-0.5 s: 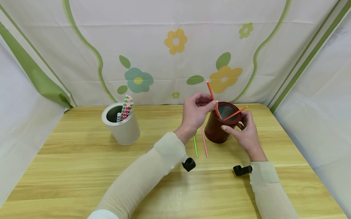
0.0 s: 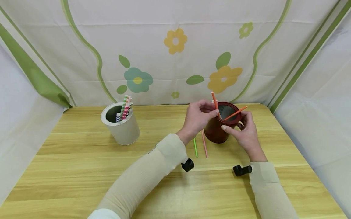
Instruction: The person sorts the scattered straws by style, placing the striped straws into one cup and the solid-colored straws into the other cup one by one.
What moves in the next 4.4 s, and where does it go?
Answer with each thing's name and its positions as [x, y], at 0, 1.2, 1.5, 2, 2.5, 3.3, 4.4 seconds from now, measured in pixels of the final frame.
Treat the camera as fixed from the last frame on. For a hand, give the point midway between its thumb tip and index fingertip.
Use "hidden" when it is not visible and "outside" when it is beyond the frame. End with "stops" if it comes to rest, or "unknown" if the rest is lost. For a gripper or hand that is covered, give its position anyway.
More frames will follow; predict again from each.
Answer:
left hand: [219, 110] [214, 110] [200, 120] [194, 130] [192, 132] stops

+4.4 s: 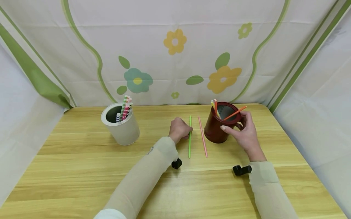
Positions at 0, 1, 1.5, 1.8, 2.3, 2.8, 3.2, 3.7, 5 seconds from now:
green straw: [190, 137] [190, 137] [190, 136] [189, 135] [184, 116] [181, 102] [184, 95] [192, 90] [208, 99]
left hand: [191, 132] [190, 131] [190, 130] [190, 128] [182, 108] [178, 95] [182, 90] [192, 87] [207, 95]

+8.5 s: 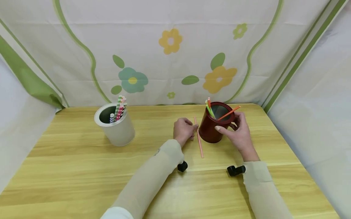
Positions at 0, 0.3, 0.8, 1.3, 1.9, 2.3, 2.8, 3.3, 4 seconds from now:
pink straw: [199, 137] [198, 138] [194, 139] [191, 141] [189, 135] [185, 127] [183, 118] [182, 108] [187, 101]
left hand: [197, 126] [196, 130] [194, 132] [194, 131] [189, 123] [184, 117] [180, 110] [179, 101] [183, 93]

